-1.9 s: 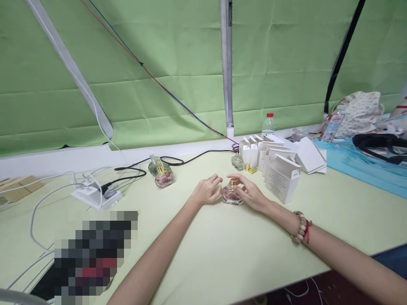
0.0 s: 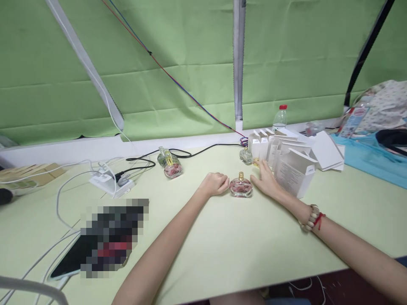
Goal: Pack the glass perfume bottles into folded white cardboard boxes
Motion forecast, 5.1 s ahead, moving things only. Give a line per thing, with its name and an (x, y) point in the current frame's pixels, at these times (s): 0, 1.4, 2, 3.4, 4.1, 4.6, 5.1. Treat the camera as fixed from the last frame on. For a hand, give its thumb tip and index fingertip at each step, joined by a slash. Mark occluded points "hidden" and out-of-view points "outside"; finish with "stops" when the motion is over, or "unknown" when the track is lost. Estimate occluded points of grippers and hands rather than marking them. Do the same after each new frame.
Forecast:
pink glass perfume bottle: (241, 187) (241, 187) (241, 187) (242, 179) (204, 172) (184, 170) (183, 171)
gold perfume cap: (256, 163) (246, 167) (242, 175) (243, 166) (201, 162) (185, 161) (184, 161)
left hand: (228, 180)/(223, 186) (227, 176)/(222, 185) (227, 175)/(223, 184) (226, 176)/(224, 181) (202, 165)/(201, 161) (190, 164)/(182, 159) (190, 168)/(186, 158)
right hand: (252, 177)/(253, 162) (250, 170)/(248, 165) (247, 174)/(238, 168) (238, 183)/(243, 160) (207, 177)/(204, 161) (202, 176)/(198, 173) (202, 177)/(199, 175)

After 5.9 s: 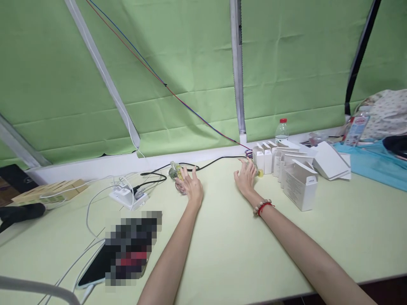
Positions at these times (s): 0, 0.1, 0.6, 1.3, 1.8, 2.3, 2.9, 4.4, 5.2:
greenish glass perfume bottle: (248, 169) (247, 169) (245, 169) (230, 176) (226, 181) (226, 188) stops
gold perfume cap: (261, 174) (261, 174) (261, 174) (261, 174) (261, 174) (261, 174) (261, 174) (243, 171) (231, 179)
left hand: (195, 180)/(195, 168) (205, 181)/(207, 172) (213, 186)/(214, 184) stops
right hand: (240, 171)/(240, 160) (240, 172)/(244, 160) (243, 173)/(249, 162) (236, 174)/(231, 170) (230, 174)/(227, 177) (228, 174)/(224, 178) (230, 174)/(225, 179) (240, 171)/(237, 171) (232, 180)/(227, 178)

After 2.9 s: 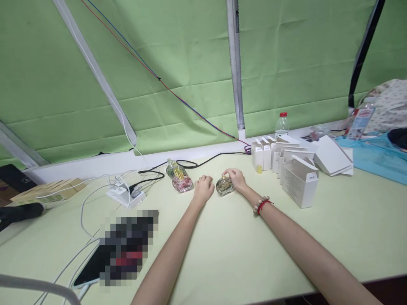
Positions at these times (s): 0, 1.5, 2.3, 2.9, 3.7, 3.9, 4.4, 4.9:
gold perfume cap: (259, 169) (241, 168) (229, 176) (230, 174) (221, 176) stops
right hand: (227, 171)/(223, 176) (238, 167)/(234, 168) (230, 177)/(225, 174) (232, 163)/(226, 172) (211, 174)/(215, 182) (210, 167)/(214, 178) (213, 174)/(211, 176) (213, 172)/(211, 172)

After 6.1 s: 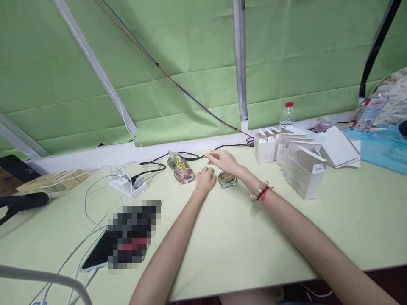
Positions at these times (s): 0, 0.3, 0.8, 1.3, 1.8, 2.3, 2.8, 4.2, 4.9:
greenish glass perfume bottle: (228, 179) (228, 179) (228, 179) (228, 179) (228, 179) (228, 179) (229, 181) (202, 179) (185, 180)
gold perfume cap: hidden hidden (224, 171) (224, 172) (226, 172) (228, 172) (228, 173) (201, 170) (183, 169)
left hand: (213, 175)/(214, 172) (213, 175)/(214, 172) (213, 175)/(214, 170) (216, 174)/(214, 169) (215, 173)/(214, 171) (215, 173)/(214, 172) (215, 174)/(214, 172) (223, 178)/(225, 173) (207, 170)/(203, 171)
right hand: (207, 156)/(206, 161) (212, 158)/(207, 152) (212, 163)/(208, 163) (210, 164)/(211, 170) (208, 159)/(212, 171) (210, 160)/(214, 171) (213, 164)/(217, 169) (215, 182)/(211, 176) (209, 183)/(208, 174)

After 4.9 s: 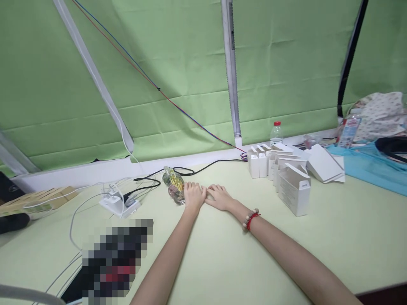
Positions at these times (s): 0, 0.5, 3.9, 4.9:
left hand: (203, 186)/(199, 188) (207, 188)/(208, 190) (214, 183)/(220, 192) (219, 192)/(219, 186)
right hand: (205, 200)/(204, 191) (208, 195)/(208, 190) (222, 185)/(215, 184) (227, 182)/(227, 181)

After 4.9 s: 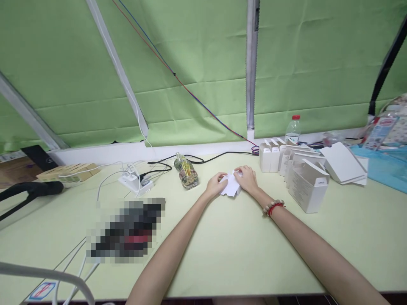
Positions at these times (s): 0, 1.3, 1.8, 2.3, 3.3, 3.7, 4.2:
white folded cardboard insert: (231, 185) (231, 187) (235, 187) (233, 189) (234, 190) (233, 191) (234, 194)
left hand: (226, 180)/(227, 175) (222, 175)/(223, 172) (224, 175)/(224, 179) (221, 171)/(219, 177) (225, 181)/(226, 178) stops
right hand: (236, 172)/(235, 171) (231, 174)/(231, 172) (230, 171)/(231, 169) (227, 175)/(229, 172) (233, 174)/(231, 171) stops

